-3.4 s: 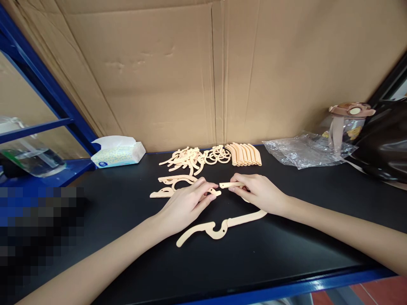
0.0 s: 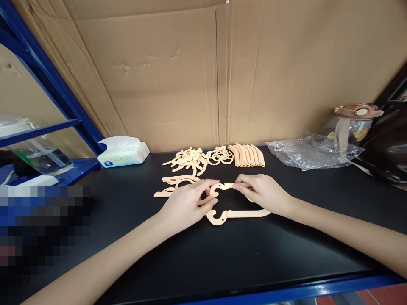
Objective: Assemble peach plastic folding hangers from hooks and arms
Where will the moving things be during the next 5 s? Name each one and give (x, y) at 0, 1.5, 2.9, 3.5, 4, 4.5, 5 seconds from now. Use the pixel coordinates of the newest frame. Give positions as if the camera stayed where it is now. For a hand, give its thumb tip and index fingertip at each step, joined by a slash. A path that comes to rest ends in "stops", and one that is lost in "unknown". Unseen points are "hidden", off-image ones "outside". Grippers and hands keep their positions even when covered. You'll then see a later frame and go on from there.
peach folding hanger: (245, 210) (253, 212) (255, 209) (247, 204) (247, 201) stops
left hand: (214, 199)/(219, 185) (210, 235)/(219, 229) (240, 230)/(240, 207) (217, 226)/(236, 213) (212, 216)/(233, 214) (209, 204)/(229, 209) (221, 211)/(235, 212)
right hand: (235, 185)/(241, 192) (240, 176)/(240, 168) (238, 175)/(240, 156) (247, 165)/(243, 158) (244, 171)/(241, 160) (238, 178)/(233, 176) (240, 174)/(238, 174)

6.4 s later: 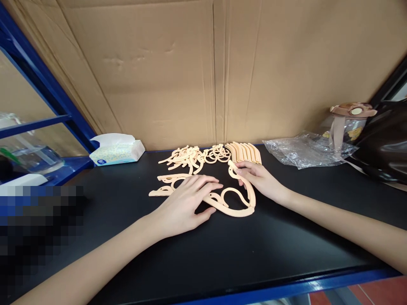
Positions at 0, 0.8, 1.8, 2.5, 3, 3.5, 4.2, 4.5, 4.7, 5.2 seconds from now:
peach folding hanger: (237, 197) (238, 205) (231, 198) (221, 185) (220, 185) (194, 171) (182, 179) stops
left hand: (213, 207)/(225, 189) (216, 211)/(221, 206) (229, 216)/(225, 181) (221, 203)/(217, 171) (222, 205)/(221, 171) (197, 186)/(199, 161) (182, 192)/(185, 169) (182, 192)/(187, 170) (182, 192)/(187, 170) (180, 195)/(186, 166)
right hand: (235, 169)/(232, 169) (232, 191)/(224, 187) (239, 175)/(241, 184) (236, 180)/(241, 188) (235, 183)/(239, 190) (233, 182)/(230, 188) (231, 190)/(229, 196) stops

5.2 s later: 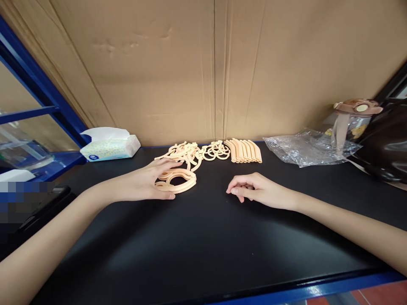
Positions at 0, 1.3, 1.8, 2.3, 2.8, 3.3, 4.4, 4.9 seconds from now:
peach folding hanger: (177, 179) (172, 179) (173, 179) (168, 179) stops
peach curved hanger arm: hidden hidden hidden (258, 151) (258, 151) (259, 150) (266, 155) (267, 148)
peach curved hanger arm: hidden hidden hidden (254, 150) (254, 150) (255, 150) (264, 150) (266, 144)
left hand: (176, 194)/(183, 163) (157, 190)/(172, 163) (174, 189)/(183, 158) (212, 209)/(221, 206) (209, 203)/(215, 204) (215, 208)/(227, 197) (221, 202)/(229, 190) (221, 203)/(229, 191)
right hand: (232, 191)/(230, 196) (233, 192)/(230, 197) (233, 192)/(229, 197) (262, 146)/(258, 146) (261, 150)/(256, 150) (262, 150)/(258, 152) (264, 152)/(271, 154) (274, 150)/(276, 145)

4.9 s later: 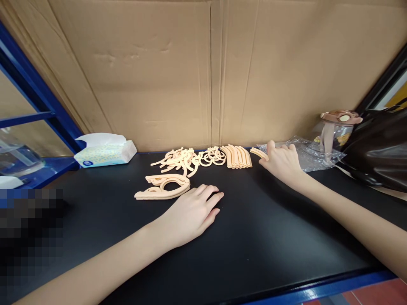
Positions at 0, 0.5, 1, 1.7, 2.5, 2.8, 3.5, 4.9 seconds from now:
peach curved hanger arm: (261, 155) (236, 170) (231, 202) (234, 199) (232, 219) (231, 225) stops
peach curved hanger arm: (259, 152) (236, 166) (228, 185) (226, 186) (231, 213) (230, 217) (227, 216) (227, 216)
left hand: (217, 210)/(225, 197) (217, 205)/(220, 195) (214, 201)/(220, 192) (211, 199)/(214, 202) (217, 218)/(219, 215) (215, 225)/(218, 220) (214, 223)/(222, 218) (212, 201)/(216, 197)
right hand: (267, 157)/(269, 153) (245, 172)/(249, 168) (234, 188)/(238, 187) (231, 189)/(230, 188) (229, 207)/(228, 207) (233, 174)/(232, 175) (221, 158)/(223, 163) (220, 202)/(224, 202)

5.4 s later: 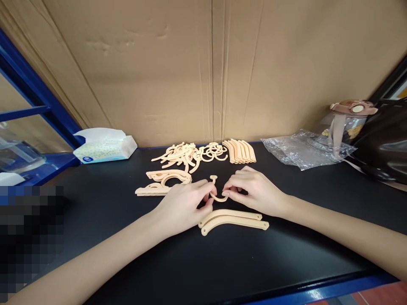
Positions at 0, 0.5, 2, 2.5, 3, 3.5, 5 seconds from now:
peach notched hanger end piece: hidden hidden (179, 150) (184, 129) (234, 165) (229, 181) (222, 186)
left hand: (208, 199)/(214, 199) (203, 200)/(211, 201) (172, 151)/(169, 155) (173, 135)/(170, 140) (208, 177)/(209, 179) (207, 187)/(207, 188) (208, 193)/(211, 194)
right hand: (224, 192)/(226, 194) (226, 190)/(228, 193) (227, 190)/(229, 194) (227, 190)/(229, 194) (235, 171)/(225, 171) (231, 178)/(228, 172) (230, 175)/(227, 176)

